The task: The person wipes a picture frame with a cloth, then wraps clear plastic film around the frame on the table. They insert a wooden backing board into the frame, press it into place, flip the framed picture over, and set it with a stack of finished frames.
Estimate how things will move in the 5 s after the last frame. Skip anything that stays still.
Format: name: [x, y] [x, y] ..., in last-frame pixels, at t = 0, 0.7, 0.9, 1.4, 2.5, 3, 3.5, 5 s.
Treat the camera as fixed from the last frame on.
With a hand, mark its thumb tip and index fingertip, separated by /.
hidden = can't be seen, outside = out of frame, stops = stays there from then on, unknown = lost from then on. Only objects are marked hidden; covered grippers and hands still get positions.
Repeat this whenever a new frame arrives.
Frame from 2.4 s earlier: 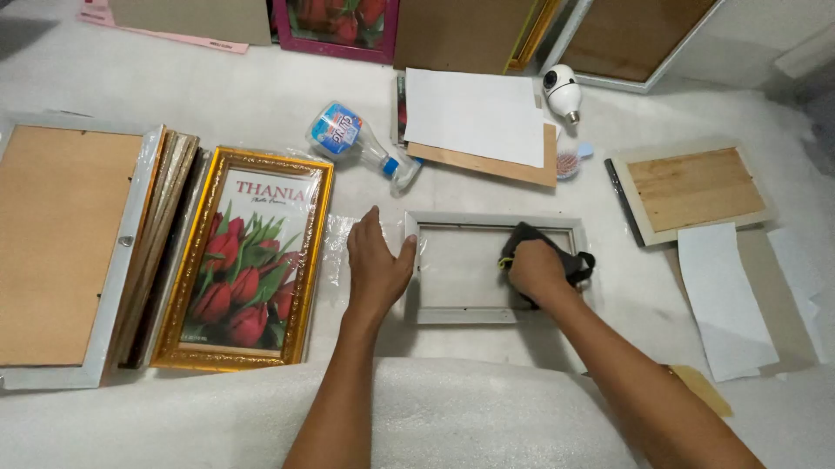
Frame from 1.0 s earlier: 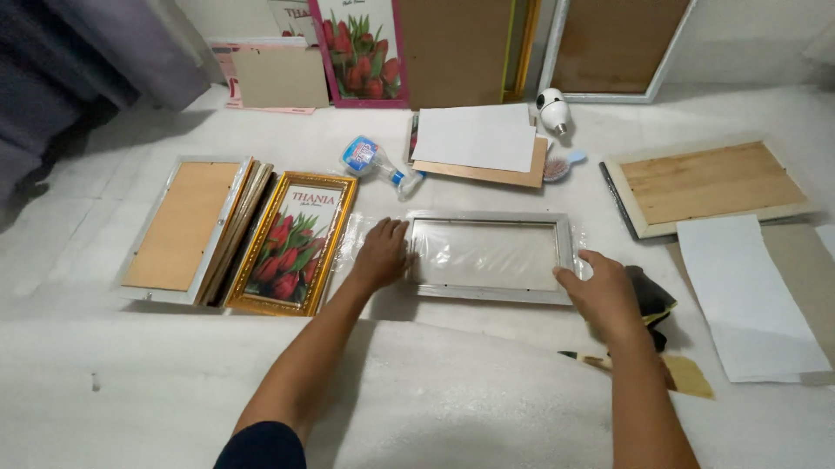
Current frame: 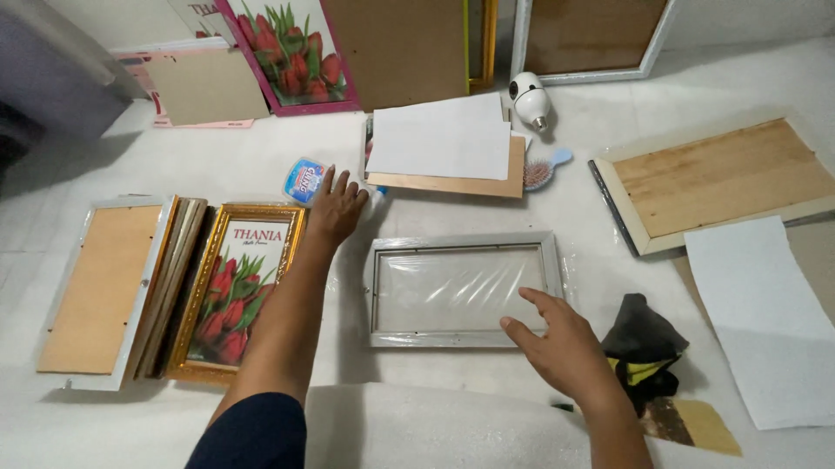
yellow and black cloth: [643, 352] [643, 352] [643, 352] [643, 352] [643, 352] [643, 352] [657, 343] [489, 328]
spray bottle with blue label: [313, 184] [369, 339] [376, 351] [371, 351] [337, 187] stops
left hand: [358, 202]/[356, 195] [431, 301]/[416, 295] [439, 299]/[430, 297] [438, 301]/[428, 291] [377, 217]/[395, 205] [405, 210]/[391, 172] [660, 368]/[630, 307] [452, 292]/[456, 295]
right hand: [505, 323]/[524, 295] [529, 323]/[550, 291] [533, 322]/[554, 292] [537, 322]/[555, 288] [520, 320]/[534, 289] [519, 312]/[531, 282] [559, 289]/[560, 272] [558, 284]/[541, 284]

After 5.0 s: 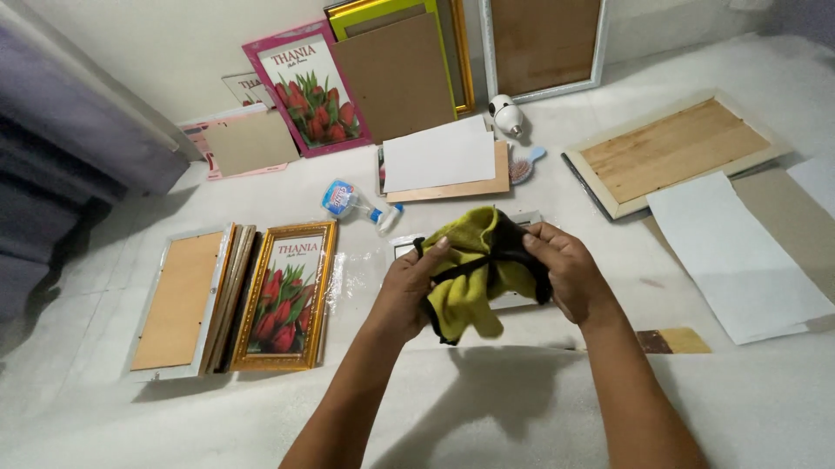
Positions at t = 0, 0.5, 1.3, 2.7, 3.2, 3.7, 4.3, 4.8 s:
yellow and black cloth: [478, 274] [491, 274] [476, 275] [469, 305] [431, 268] [462, 272] [483, 265] [443, 265]
left hand: [444, 244]/[450, 253] [446, 265]/[446, 255] [389, 256]/[386, 265] [441, 291]/[452, 269] [409, 273]/[417, 242] [478, 300]/[468, 268] [506, 279]/[493, 251] [454, 269]/[447, 271]
right hand: [527, 235]/[516, 238] [545, 223]/[561, 198] [554, 226]/[536, 211] [486, 281]/[481, 270] [521, 265]/[528, 258] [525, 251]/[527, 244] [531, 247]/[531, 240] [529, 245]/[529, 239]

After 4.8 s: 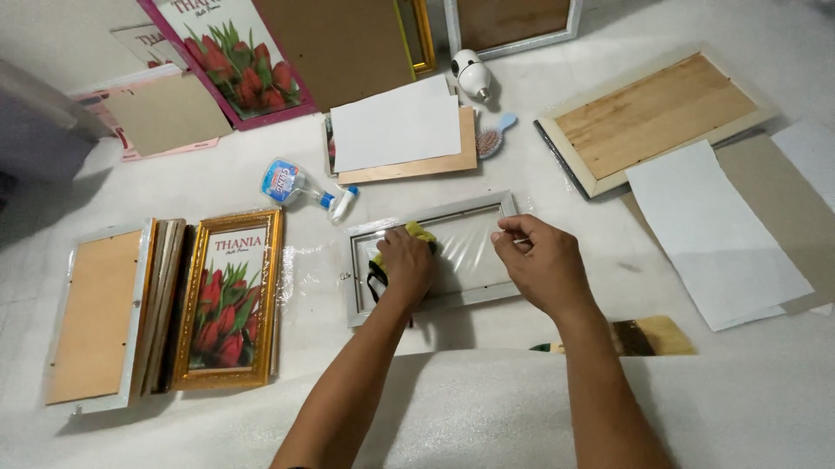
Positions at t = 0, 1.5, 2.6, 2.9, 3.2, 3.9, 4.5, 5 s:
yellow and black cloth: [407, 245] [495, 273] [423, 241] [427, 282] [414, 246] [387, 289] [408, 290] [408, 293]
left hand: [419, 249]/[412, 250] [483, 282]/[493, 268] [422, 241]/[421, 236] [416, 288]/[412, 284] [407, 252]/[403, 241] [386, 260]/[380, 262] [390, 254]/[387, 261] [386, 275]/[383, 282]
right hand: [500, 239]/[500, 228] [543, 210]/[537, 208] [527, 221]/[519, 220] [526, 227]/[518, 224] [520, 230]/[514, 227] [514, 238]/[509, 234] [510, 240]/[506, 236] [508, 240]/[504, 239]

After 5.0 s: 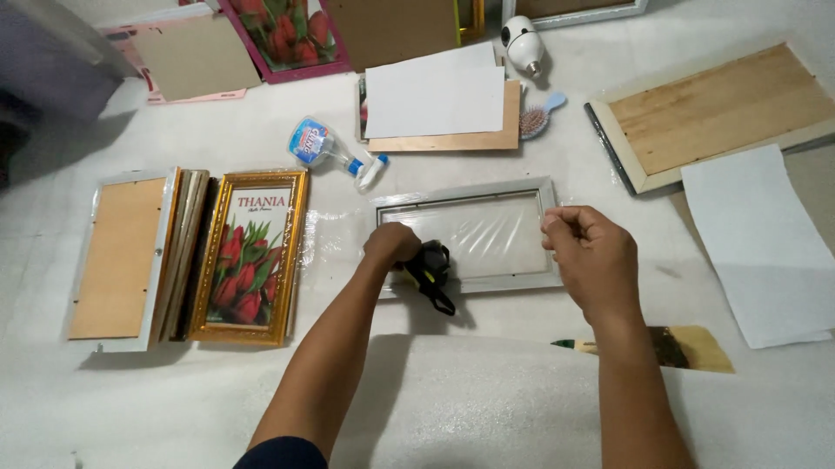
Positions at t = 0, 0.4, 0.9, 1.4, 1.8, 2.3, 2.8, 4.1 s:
yellow and black cloth: [428, 267] [430, 245] [433, 253] [443, 236] [459, 247] [476, 246] [457, 240] [492, 214]
left hand: [408, 247]/[404, 253] [408, 221]/[401, 224] [412, 241]/[403, 244] [416, 222]/[413, 230] [435, 232]/[426, 239] [456, 222]/[447, 223] [475, 254]/[471, 246] [508, 224]/[501, 214]
right hand: [552, 225]/[547, 223] [553, 226]/[549, 222] [553, 227]/[549, 223] [550, 225]/[546, 222] [555, 225]/[547, 220] [558, 220]/[551, 217] [559, 219]/[555, 214] [580, 210]/[573, 204]

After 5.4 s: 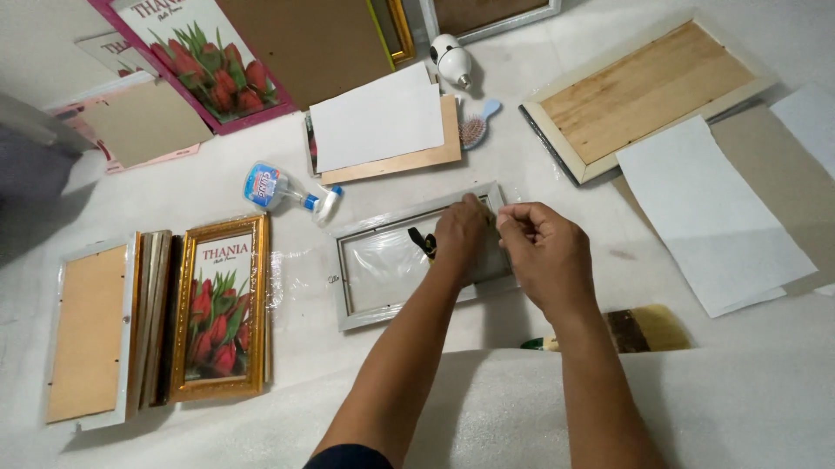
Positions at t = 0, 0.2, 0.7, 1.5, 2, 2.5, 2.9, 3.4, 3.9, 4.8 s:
yellow and black cloth: [450, 232] [457, 229] [452, 267] [419, 270] [420, 238] [409, 264] [405, 267] [410, 269] [383, 270] [472, 276]
left hand: [474, 222]/[468, 219] [475, 229]/[470, 214] [474, 277]/[481, 266] [439, 276]/[445, 257] [433, 246]/[430, 226] [428, 270]/[425, 248] [423, 273]/[418, 252] [417, 260]/[403, 250] [380, 253]/[371, 253] [501, 245]/[497, 251]
right hand: [506, 226]/[501, 220] [504, 226]/[501, 221] [503, 235]/[498, 230] [496, 237]/[494, 232] [484, 242]/[484, 234] [474, 263]/[486, 250] [467, 280]/[480, 259] [463, 283]/[477, 262] [464, 285]/[479, 262] [467, 274]/[477, 249]

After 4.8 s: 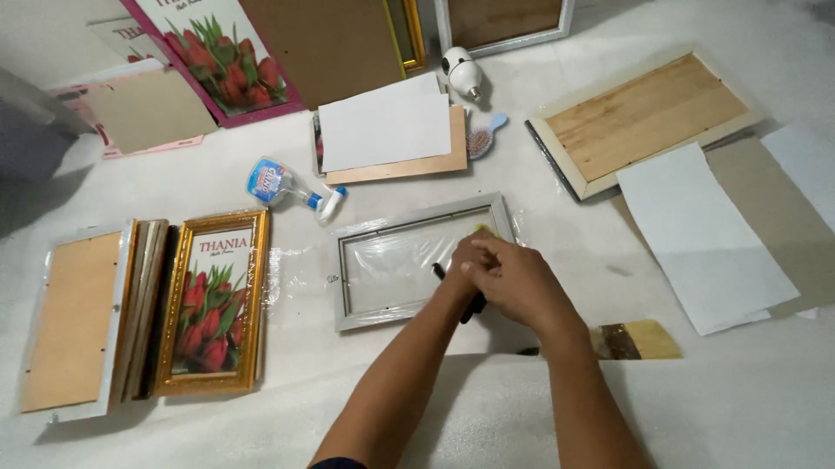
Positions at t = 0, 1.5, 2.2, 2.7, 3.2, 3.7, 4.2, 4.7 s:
yellow and black cloth: [470, 276] [389, 268] [412, 313] [537, 234] [545, 266] stops
left hand: [498, 248]/[494, 254] [392, 262]/[382, 241] [391, 317]/[401, 286] [392, 313]/[374, 268] [361, 292]/[343, 259] [341, 279]/[334, 256] stops
right hand: [471, 268]/[479, 247] [474, 269]/[485, 248] [419, 329]/[420, 301] [554, 238]/[552, 229] [464, 265]/[480, 250] [370, 231]/[375, 203] [370, 203]/[372, 162] [353, 181]/[349, 168]

